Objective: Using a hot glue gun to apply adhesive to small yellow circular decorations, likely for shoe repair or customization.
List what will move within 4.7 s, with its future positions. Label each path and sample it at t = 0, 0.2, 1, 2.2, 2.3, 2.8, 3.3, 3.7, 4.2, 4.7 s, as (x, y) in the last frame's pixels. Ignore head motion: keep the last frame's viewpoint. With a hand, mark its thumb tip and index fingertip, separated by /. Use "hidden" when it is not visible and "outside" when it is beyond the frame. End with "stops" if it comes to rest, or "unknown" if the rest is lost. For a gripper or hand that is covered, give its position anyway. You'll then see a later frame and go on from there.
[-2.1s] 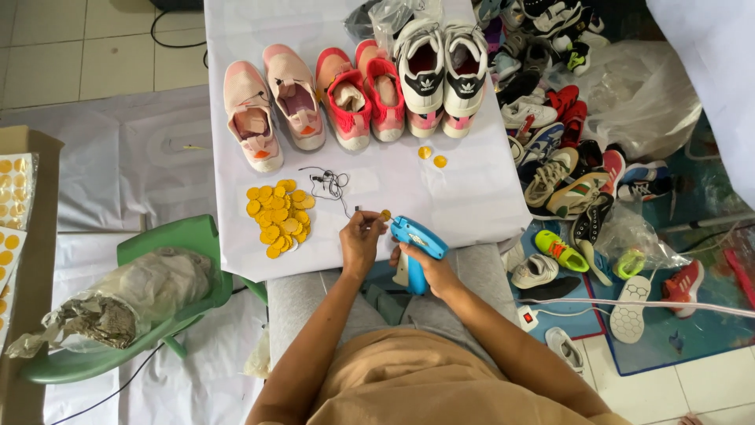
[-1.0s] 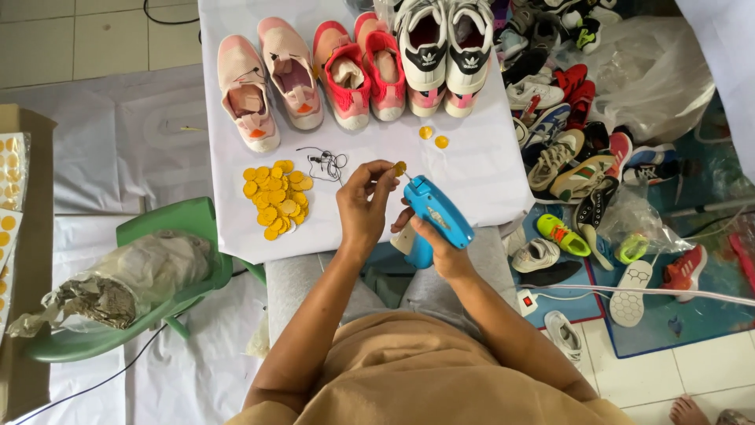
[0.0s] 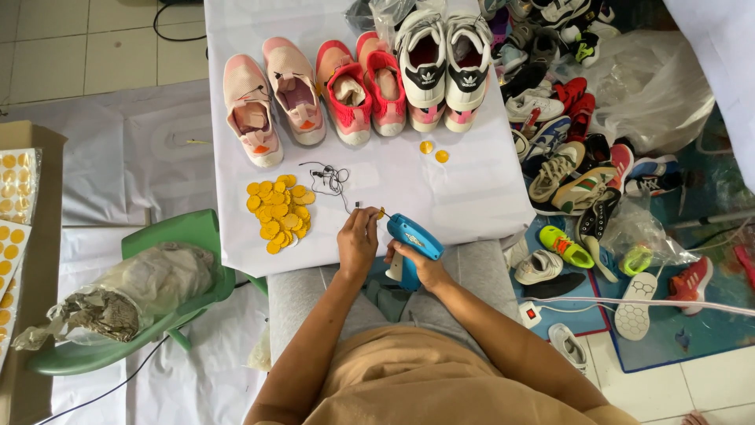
right hand: (396, 245)/(390, 253) (396, 244)/(390, 252) (395, 244)/(389, 252) (383, 252)/(383, 243) stops

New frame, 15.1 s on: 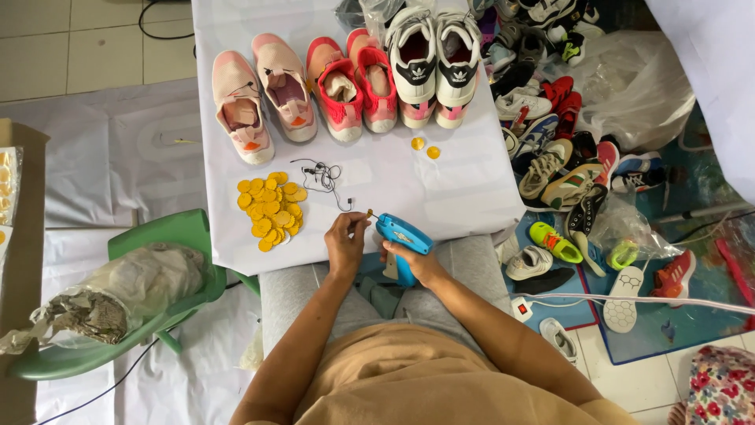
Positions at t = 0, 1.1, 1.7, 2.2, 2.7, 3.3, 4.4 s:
blue tagging gun: (403, 237) (420, 225) (426, 227) (420, 232) (422, 233) (436, 233) (429, 239)
small yellow round tag: (369, 213) (389, 195) (394, 199) (392, 198) (386, 195) (374, 185) (382, 190)
left hand: (361, 219)/(363, 217) (383, 197)/(389, 197) (388, 202)/(392, 204) (383, 201)/(386, 201) (376, 199)/(381, 198) (369, 186)/(368, 174) (382, 192)/(386, 192)
right hand: (381, 252)/(382, 239) (394, 231)/(393, 230) (401, 234)/(398, 234) (396, 238)/(391, 235) (399, 239)/(395, 240) (417, 241)/(405, 236) (407, 246)/(400, 241)

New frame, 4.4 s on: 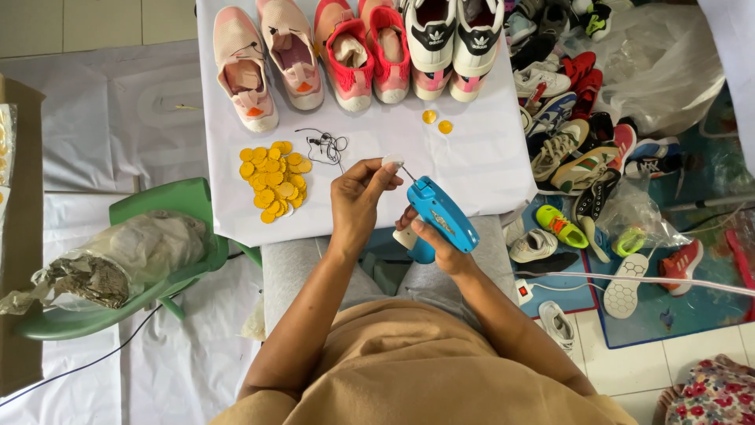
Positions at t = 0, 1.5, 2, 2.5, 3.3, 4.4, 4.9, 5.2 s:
blue tagging gun: (439, 217) (432, 218) (414, 221) (415, 220) (414, 225) (418, 216) stops
small yellow round tag: (393, 163) (409, 179) (387, 193) (384, 199) (384, 207) (386, 200) stops
left hand: (392, 165)/(397, 165) (403, 193)/(414, 179) (372, 190)/(385, 180) (379, 201)/(382, 202) (379, 206)/(387, 204) (383, 205)/(387, 197) (386, 208)/(376, 185) (377, 204)/(381, 198)
right hand: (416, 224)/(409, 218) (404, 217)/(405, 216) (390, 227)/(392, 228) (404, 223)/(397, 228) (403, 222)/(396, 232) (409, 212)/(399, 221) stops

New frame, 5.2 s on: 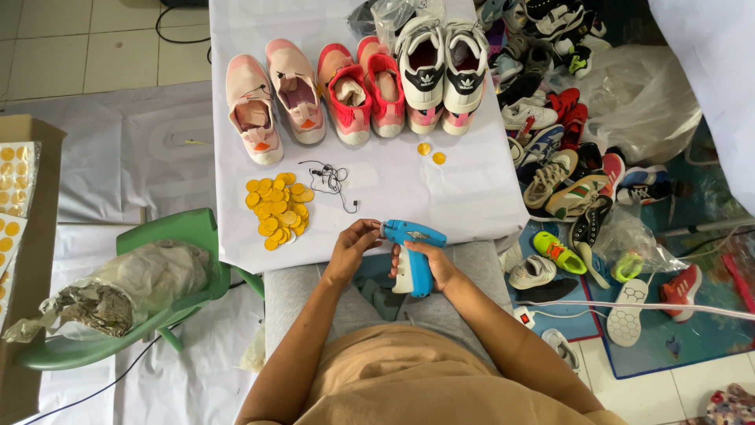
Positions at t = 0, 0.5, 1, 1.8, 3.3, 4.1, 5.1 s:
right hand: (405, 241)/(397, 249) (403, 244)/(397, 253) (394, 252)/(393, 258) (395, 253)/(391, 261) (395, 256)/(391, 258) (393, 261)/(389, 259) (393, 254)/(389, 251)

